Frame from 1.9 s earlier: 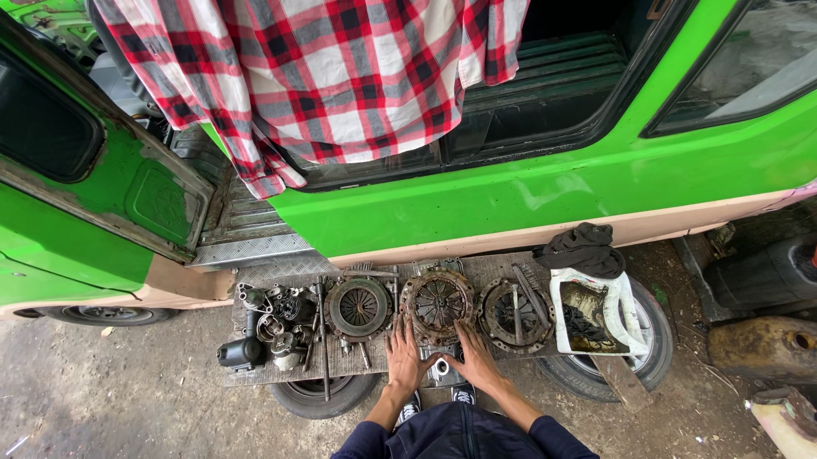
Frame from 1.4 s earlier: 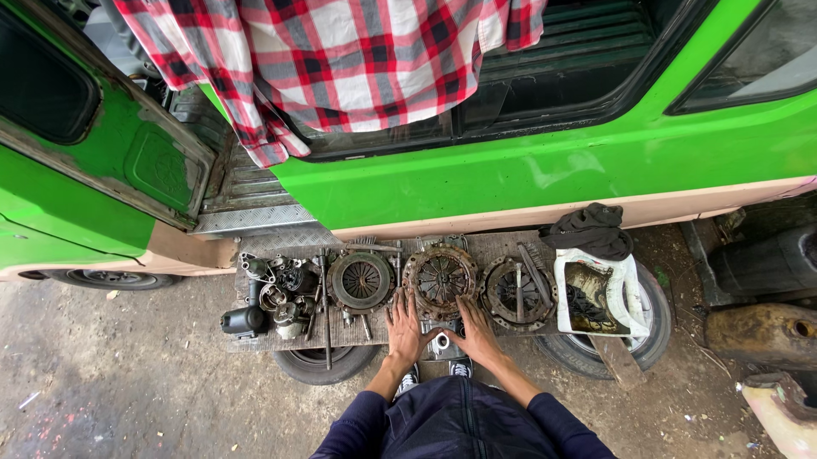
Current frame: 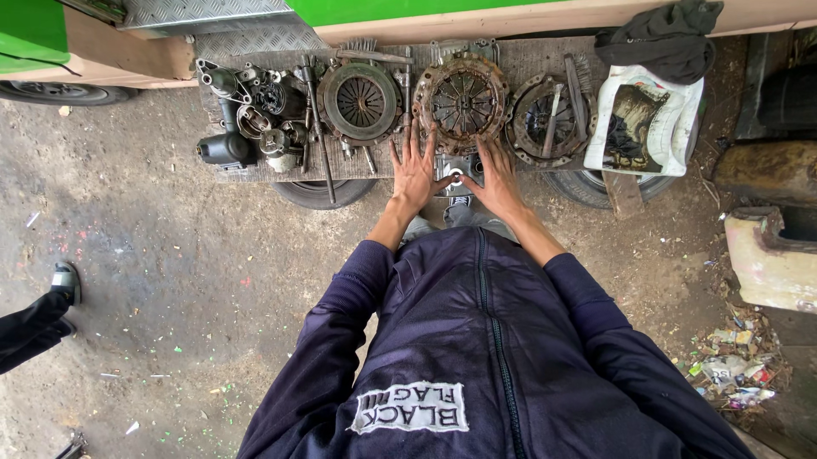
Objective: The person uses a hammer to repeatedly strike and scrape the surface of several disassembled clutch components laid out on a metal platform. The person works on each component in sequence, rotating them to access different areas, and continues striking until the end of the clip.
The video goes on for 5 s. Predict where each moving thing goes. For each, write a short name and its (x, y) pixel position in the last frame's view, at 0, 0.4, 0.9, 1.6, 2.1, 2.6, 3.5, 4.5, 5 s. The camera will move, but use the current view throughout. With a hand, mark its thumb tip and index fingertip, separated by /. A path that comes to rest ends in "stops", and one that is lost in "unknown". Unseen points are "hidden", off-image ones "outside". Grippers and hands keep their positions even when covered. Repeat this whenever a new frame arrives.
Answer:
wire brush: (577, 97) (577, 97) (577, 97) (577, 97) (573, 95) (565, 104) (542, 107) (474, 95) (465, 90)
silver socket extension bar: (553, 120) (553, 120) (553, 120) (553, 120) (553, 120) (551, 104) (530, 115) (449, 108) (447, 107)
left hand: (458, 184)/(429, 124) (451, 189)/(428, 131) (430, 186)/(423, 169) (412, 183)/(403, 178) (412, 213)/(404, 210) (411, 224)/(401, 221) (433, 185)/(422, 178) (451, 139)/(441, 141) (454, 135)/(433, 130)
right hand: (458, 179)/(480, 134) (457, 178)/(478, 134) (473, 188)/(494, 159) (525, 149)/(540, 139) (559, 133)/(581, 117) (538, 135)/(552, 131) (520, 146)/(526, 147) (463, 141)/(477, 146) (459, 148)/(470, 128)

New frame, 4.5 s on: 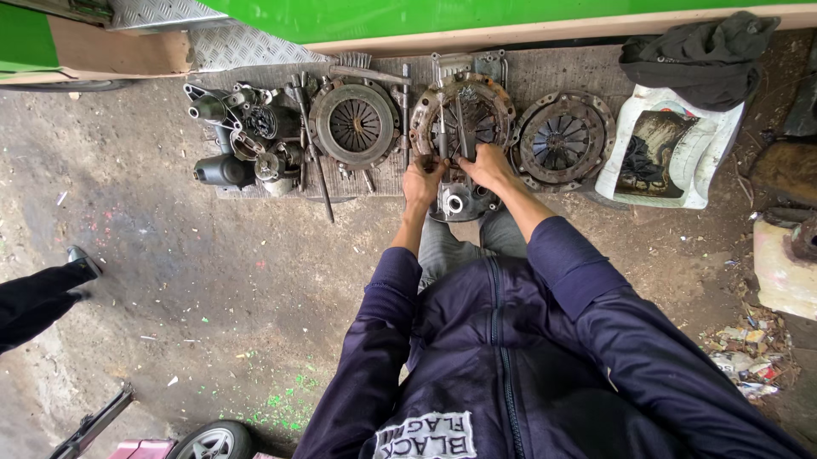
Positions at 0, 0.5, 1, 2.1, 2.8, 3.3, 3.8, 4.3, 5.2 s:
dark clutch pressure plate with shiny ring: (563, 140) (563, 140) (563, 140) (563, 140) (569, 135) (569, 134) (568, 127) (543, 136) (549, 137)
left hand: (446, 163)/(437, 162) (451, 155)/(429, 147) (456, 171)/(426, 150) (436, 209)/(425, 187) (484, 202)/(474, 188) (528, 170)/(530, 177) (535, 158)/(533, 164) (517, 159)/(505, 159) (508, 168)/(491, 159)
right hand: (460, 162)/(476, 165) (455, 172)/(468, 148) (525, 195)/(535, 188) (544, 183)/(545, 186) (557, 174)/(563, 171) (559, 171)/(571, 171) (572, 161)/(575, 160) (535, 171)/(532, 174) (516, 174)/(512, 181)

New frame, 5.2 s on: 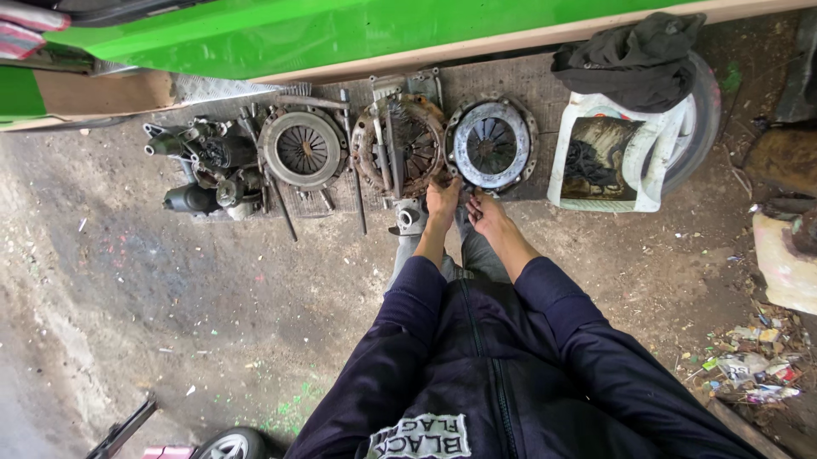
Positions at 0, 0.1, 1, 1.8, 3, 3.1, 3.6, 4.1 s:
wire brush: (394, 149) (394, 149) (394, 149) (391, 139) (511, 124) (478, 141) (487, 125) (476, 117)
left hand: (459, 178)/(445, 170) (462, 179)/(446, 169) (439, 173)/(445, 160) (455, 181)/(446, 165) stops
right hand: (474, 182)/(471, 190) (476, 182)/(473, 190) (394, 170)/(409, 159) (385, 145)/(392, 146) (509, 140)/(523, 110) (488, 156)/(488, 125) (492, 146)/(496, 117) (481, 141)/(484, 110)

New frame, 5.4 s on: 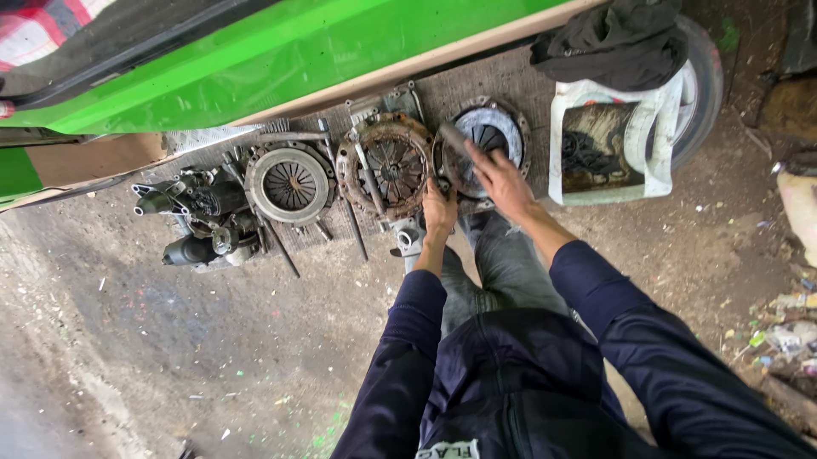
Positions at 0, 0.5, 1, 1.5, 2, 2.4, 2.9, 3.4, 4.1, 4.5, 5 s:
wire brush: (463, 148) (501, 137) (501, 139) (498, 133) (490, 133) (453, 173) (451, 176) (497, 134) (505, 165) (533, 145) (506, 131)
right hand: (475, 174)/(470, 145) (497, 154)/(512, 125) (496, 158)/(507, 128) (497, 157)/(506, 128) (493, 159)/(500, 130) (478, 191)/(459, 171) (483, 187)/(462, 177) (497, 157)/(501, 129) (506, 191)/(514, 160) (520, 159)/(546, 133) (499, 154)/(514, 128)

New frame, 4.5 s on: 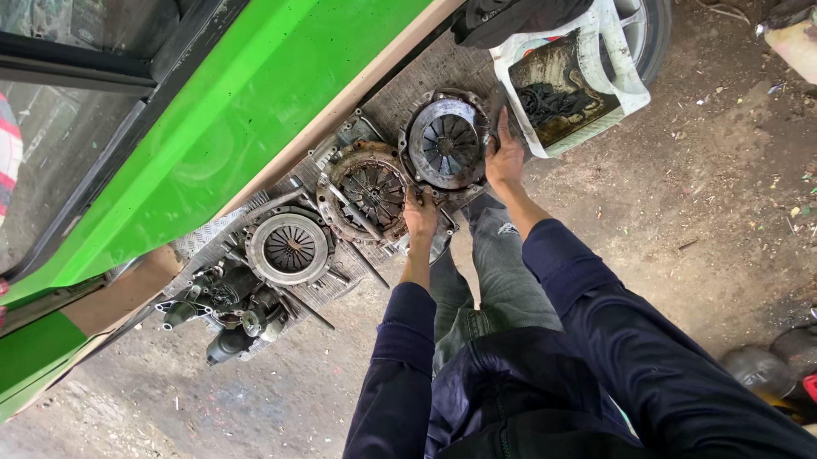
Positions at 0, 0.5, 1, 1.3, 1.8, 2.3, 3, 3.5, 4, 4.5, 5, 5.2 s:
wire brush: (497, 120) (463, 119) (470, 178) (467, 181) (487, 193) (483, 175) (486, 151) (462, 128) (468, 116) (461, 106) (452, 103) (467, 104)
right hand: (490, 138)/(504, 103) (466, 143)/(470, 113) (476, 205)/(477, 173) (472, 207)/(476, 177) (483, 217)/(495, 189) (486, 202)/(495, 173) (486, 179)/(493, 143) (467, 152)/(469, 119) (465, 139)/(476, 107) (461, 127)/(468, 93) (453, 129)/(457, 102) (463, 132)/(466, 103)

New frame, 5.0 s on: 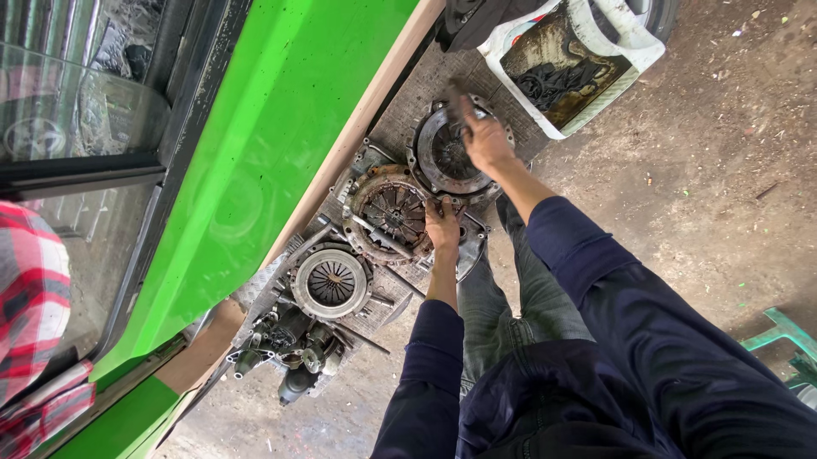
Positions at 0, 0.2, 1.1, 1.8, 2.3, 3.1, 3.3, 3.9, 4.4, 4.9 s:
wire brush: (460, 108) (474, 106) (514, 137) (517, 178) (509, 187) (502, 201) (493, 209) (492, 209) (486, 212) (508, 176)
left hand: (445, 199)/(430, 199) (447, 200)/(430, 200) (455, 200)/(437, 201) (451, 198)/(433, 200) (451, 197)/(432, 198) (450, 200)/(432, 200) (450, 202)/(432, 201) (450, 203)/(431, 203) (454, 201)/(438, 200) (458, 200)/(448, 199)
right hand: (466, 133)/(464, 106) (476, 135)/(474, 105) (521, 165)/(522, 124) (519, 199)/(525, 166) (514, 205)/(511, 176) (513, 223)/(511, 192) (504, 229)/(500, 197) (501, 235)/(496, 199) (497, 233)/(493, 199) (521, 211)/(508, 201)

